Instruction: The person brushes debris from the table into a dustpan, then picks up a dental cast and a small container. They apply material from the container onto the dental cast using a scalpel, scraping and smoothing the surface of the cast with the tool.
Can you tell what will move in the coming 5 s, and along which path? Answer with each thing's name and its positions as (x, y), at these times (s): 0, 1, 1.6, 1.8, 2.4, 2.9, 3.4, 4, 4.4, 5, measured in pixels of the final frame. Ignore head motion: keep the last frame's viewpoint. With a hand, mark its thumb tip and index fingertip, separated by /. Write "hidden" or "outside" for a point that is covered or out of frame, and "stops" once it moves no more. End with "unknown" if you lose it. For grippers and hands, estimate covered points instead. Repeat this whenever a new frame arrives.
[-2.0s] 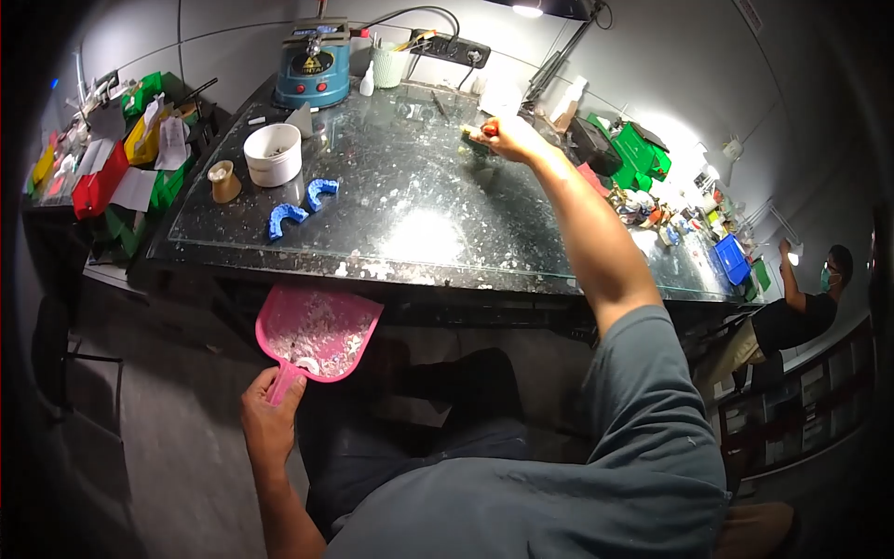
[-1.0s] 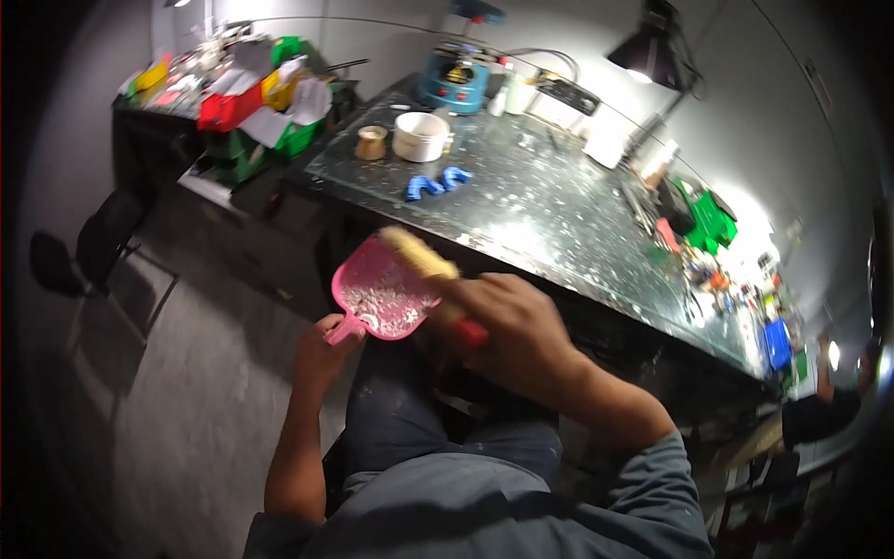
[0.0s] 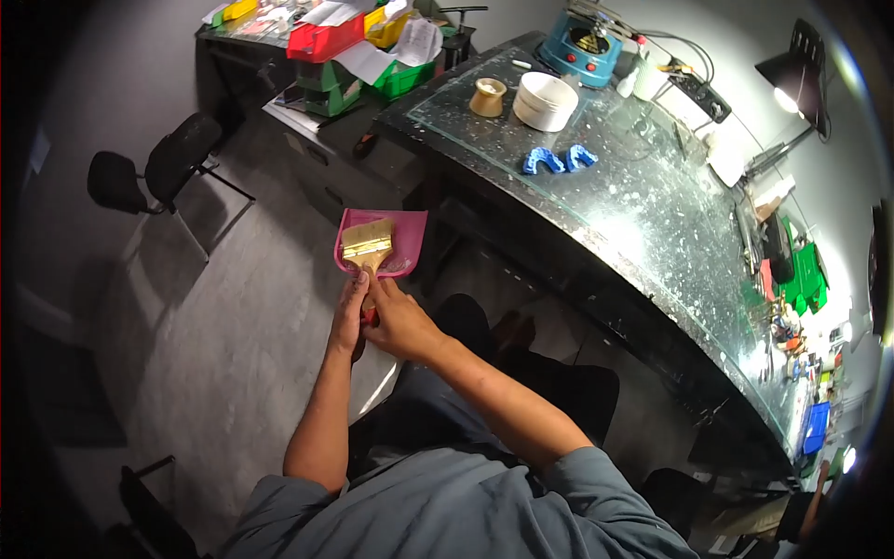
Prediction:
small yellow container: (487, 96) (487, 96) (487, 96) (487, 96) (461, 81) (458, 94) (655, 165) (658, 196) (667, 196) (710, 206)
blue dental cast: (580, 157) (580, 157) (580, 157) (580, 157) (580, 157) (580, 157) (582, 157) (585, 157) (693, 132) (683, 192)
metal scalpel: hidden hidden hidden hidden hidden hidden hidden (768, 194) (696, 189) (745, 215)
left hand: (360, 274)/(369, 264) (346, 163)/(356, 172) (374, 139)/(391, 135) (477, 55)/(466, 28) (477, 82)/(470, 66) (477, 94)/(466, 78) (667, 174)/(663, 146) (599, 154)/(594, 142) (701, 138)/(704, 130) (688, 191)/(706, 186)
right hand: (368, 324)/(369, 269) (506, 349)/(508, 316) (646, 414)/(625, 397) (740, 362)/(732, 338) (802, 436)/(803, 391) (756, 247)/(756, 247) (760, 238)/(759, 237) (777, 199)/(774, 195) (672, 192)/(681, 183) (717, 215)/(737, 217)

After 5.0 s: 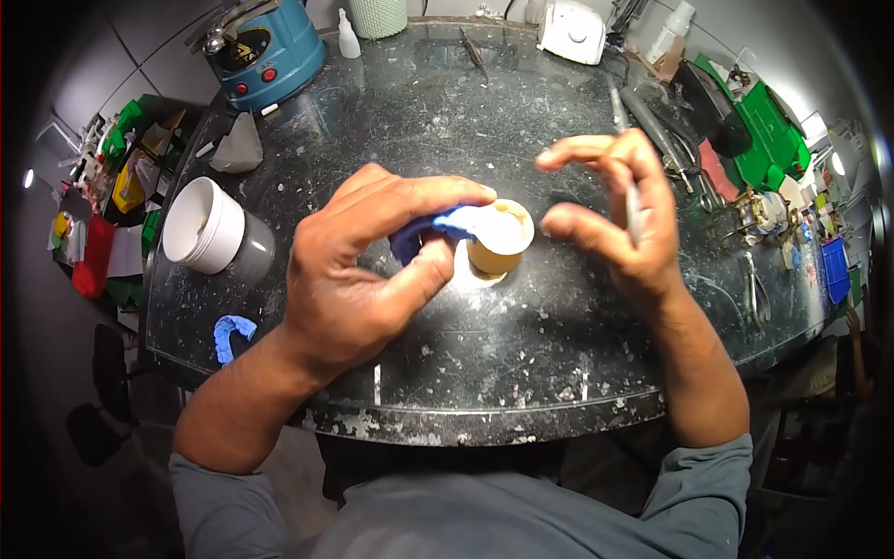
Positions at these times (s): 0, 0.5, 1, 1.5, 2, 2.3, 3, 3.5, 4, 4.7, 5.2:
blue dental cast: (433, 231) (432, 246) (404, 213) (434, 183) (428, 181) (428, 181) (422, 181) (418, 170) (429, 173) (422, 200) (431, 232)
metal scalpel: (627, 175) (617, 151) (596, 182) (596, 183) (593, 193) (615, 182) (611, 189) (612, 191) (615, 191) (619, 192) (610, 194)
left hand: (422, 247)/(468, 193) (427, 254)/(466, 205) (373, 174)/(456, 187) (446, 219)/(410, 150) (443, 217)/(404, 151) (439, 213)/(407, 149) (439, 210)/(401, 156) (410, 188)/(406, 145) (388, 174)/(420, 141) (384, 220)/(435, 138) (397, 257)/(451, 155)
right hand: (546, 220)/(607, 186) (646, 142)/(595, 115) (576, 176)/(558, 143) (572, 178)/(559, 146) (565, 189)/(553, 157) (581, 177)/(562, 162) (602, 171)/(565, 172) (596, 174)/(561, 173) unknown

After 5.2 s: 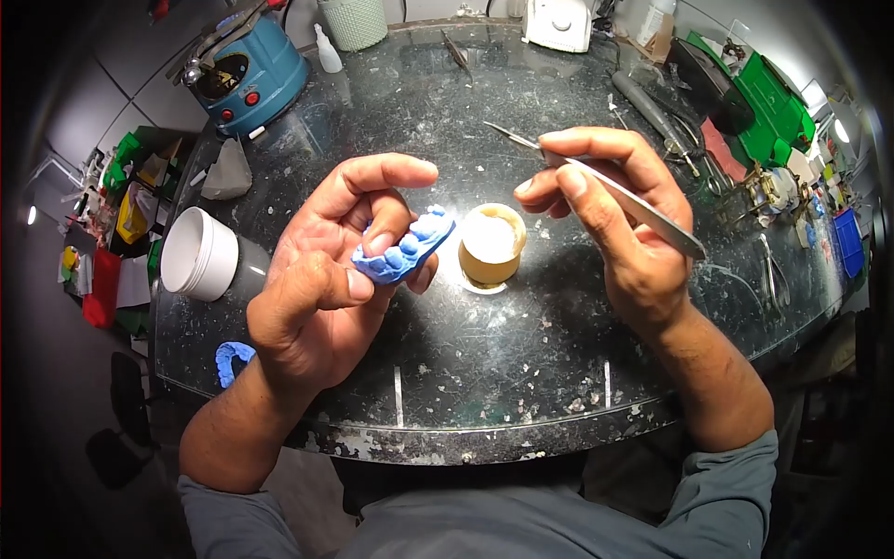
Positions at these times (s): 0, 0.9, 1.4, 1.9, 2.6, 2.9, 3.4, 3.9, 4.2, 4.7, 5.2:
blue dental cast: (405, 247) (367, 205) (388, 178) (401, 189) (403, 209) (415, 222) (403, 221) (395, 221) (406, 231) (418, 260) (412, 256)
metal scalpel: (601, 186) (590, 183) (576, 187) (571, 190) (577, 190) (571, 193) (562, 192) (559, 187) (588, 188) (552, 310) (579, 269)
left hand: (356, 281)/(420, 162) (310, 204)/(380, 179) (383, 210)/(372, 134) (423, 233)/(386, 145) (429, 242)/(398, 183) (416, 223)/(403, 186) (397, 206)/(390, 187) (393, 200)/(379, 190) (424, 231)/(392, 203) (446, 262)/(399, 222) (458, 274)/(399, 217)
right hand: (576, 178)/(549, 137) (554, 182)/(524, 196) (552, 179)/(524, 198) (552, 176)/(524, 201) (558, 175)/(530, 197) (551, 177)/(523, 202) (552, 172)/(521, 200) (565, 157)/(529, 189) (626, 173)/(549, 151) (528, 351)/(517, 285) (578, 251)/(542, 238)

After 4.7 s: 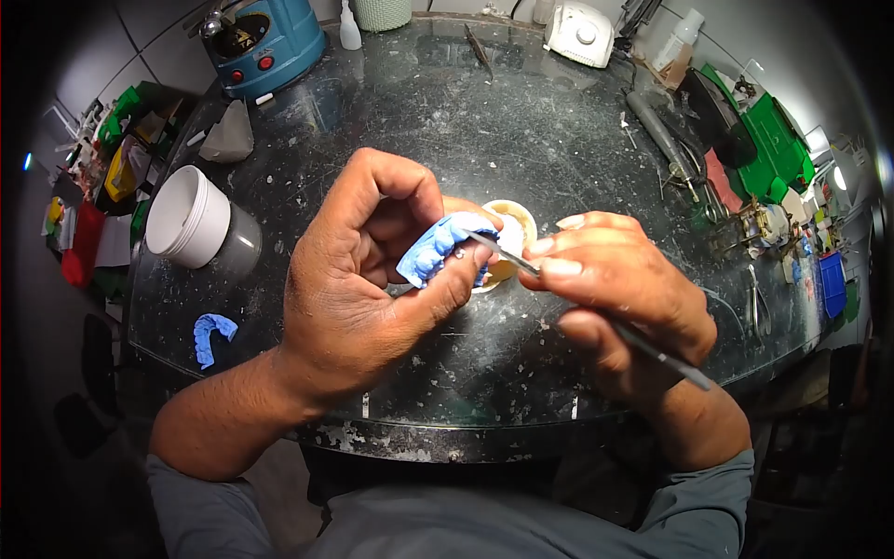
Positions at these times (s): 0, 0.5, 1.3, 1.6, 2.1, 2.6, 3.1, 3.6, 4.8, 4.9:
blue dental cast: (444, 245) (437, 240) (434, 228) (449, 245) (457, 262) stops
metal scalpel: (587, 307) (606, 272) (588, 257) (595, 261) (567, 332) (568, 338) (572, 344) (571, 342) (582, 342) (584, 342)
left hand: (473, 251)/(431, 202) (479, 265)/(430, 197) (468, 251)/(425, 196) (486, 259)/(441, 206) (491, 275)/(469, 236) (503, 280)/(463, 225) (506, 280)/(462, 224) (494, 273)/(453, 226) (484, 265)/(461, 233) (484, 266)/(461, 233)
right hand: (559, 347)/(553, 280) (607, 254)/(574, 238) (594, 237)/(550, 236) (586, 269)/(565, 216) (512, 331)/(534, 294) (520, 324)/(536, 302) (527, 320)/(544, 308) (521, 319)/(541, 301) (537, 312)/(555, 303) (538, 314)/(556, 302)

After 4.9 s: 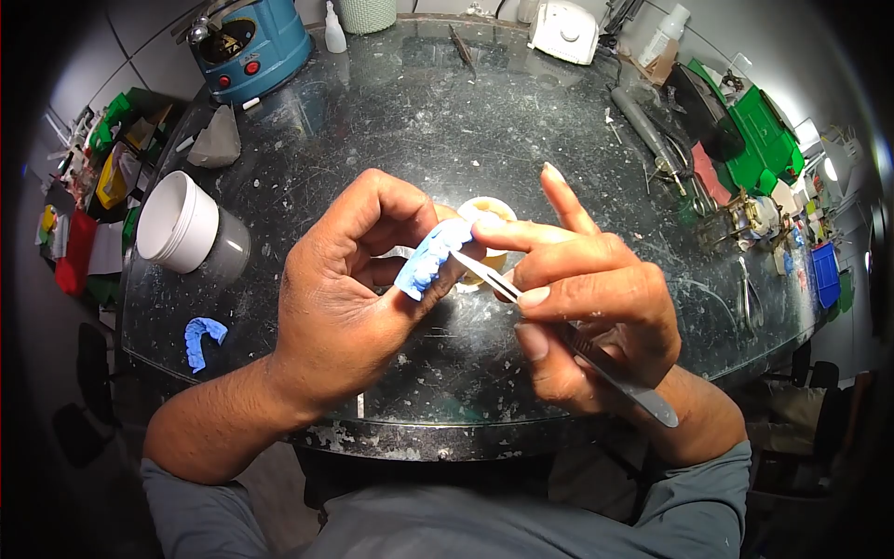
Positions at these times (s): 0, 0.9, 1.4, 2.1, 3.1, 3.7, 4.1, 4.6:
blue dental cast: (433, 257) (435, 256) (430, 250) (449, 269) (439, 266) (433, 296) (433, 285) (446, 269)
metal scalpel: (563, 334) (564, 331) (565, 331) (567, 283) (603, 246) (562, 314) (558, 320) (621, 280)
left hand: (463, 262)/(439, 229) (472, 270)/(430, 225) (460, 255)/(448, 206) (442, 271)/(469, 251) (462, 291)/(467, 256) (479, 348)/(485, 268) (476, 316)/(469, 263) (490, 327)/(479, 238)
right hand: (517, 307)/(532, 294) (519, 310)/(536, 292) (523, 310)/(540, 285) (476, 325)/(485, 256) (587, 292)/(567, 171) (520, 380)/(519, 331) (492, 347)/(521, 331) (556, 353)/(580, 270)

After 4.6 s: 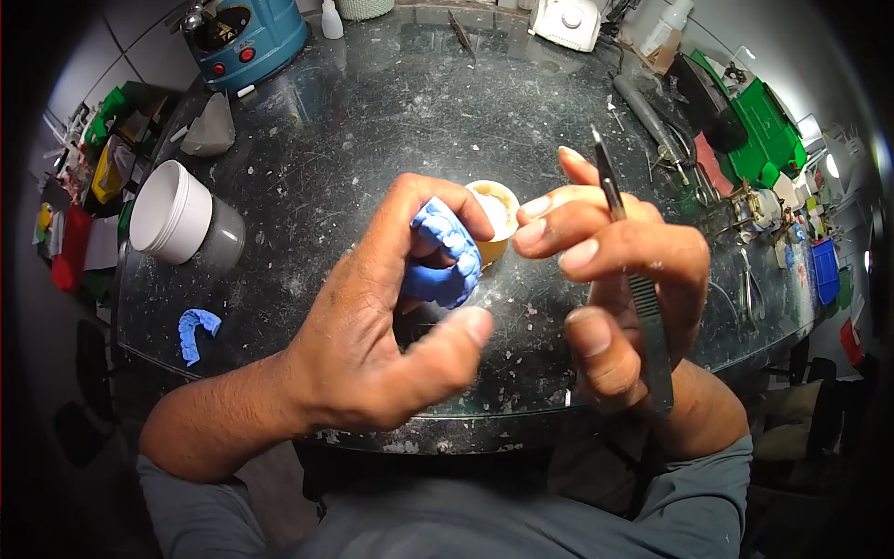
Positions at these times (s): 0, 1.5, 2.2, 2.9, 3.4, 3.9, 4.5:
blue dental cast: (446, 253) (507, 264) (468, 227) (464, 227) stops
metal scalpel: (633, 266) (632, 256) (588, 309) (585, 321) (585, 323) (586, 313) (585, 321)
left hand: (492, 315)/(480, 221) (496, 338)/(495, 176) (451, 288)/(478, 160) (458, 289)/(477, 155) (461, 291)/(475, 151) (462, 293)/(475, 158) (455, 300)/(472, 156)
right hand: (563, 343)/(589, 254) (544, 244)/(568, 209) (535, 288)/(567, 260) (543, 276)/(550, 281) (553, 284)/(544, 286) (536, 277)/(563, 268) (529, 281)/(552, 279)

